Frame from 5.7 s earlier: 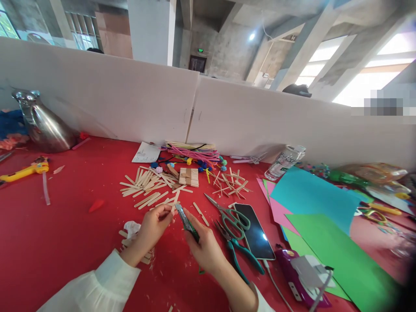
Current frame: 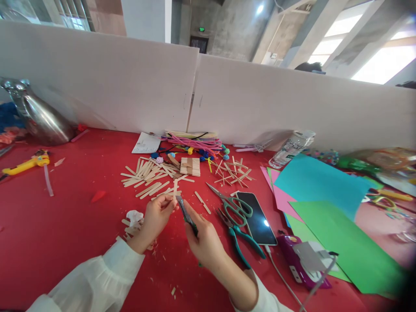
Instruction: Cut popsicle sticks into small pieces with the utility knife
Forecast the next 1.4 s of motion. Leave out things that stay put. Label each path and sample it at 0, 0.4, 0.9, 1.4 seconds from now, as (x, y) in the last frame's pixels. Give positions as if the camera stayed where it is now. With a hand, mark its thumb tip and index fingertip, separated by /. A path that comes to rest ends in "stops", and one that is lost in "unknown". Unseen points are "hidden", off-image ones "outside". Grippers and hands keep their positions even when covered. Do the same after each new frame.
green utility knife: (188, 219) (188, 220) (189, 224) (204, 209)
wooden popsicle stick: (175, 192) (177, 193) (175, 193) (185, 205)
left hand: (177, 201)/(176, 204) (177, 202)/(177, 205) (175, 201)/(176, 204) (187, 209)/(183, 215)
right hand: (189, 227)/(182, 202) (190, 229)/(183, 203) (184, 224)/(181, 202) (193, 205)/(198, 206)

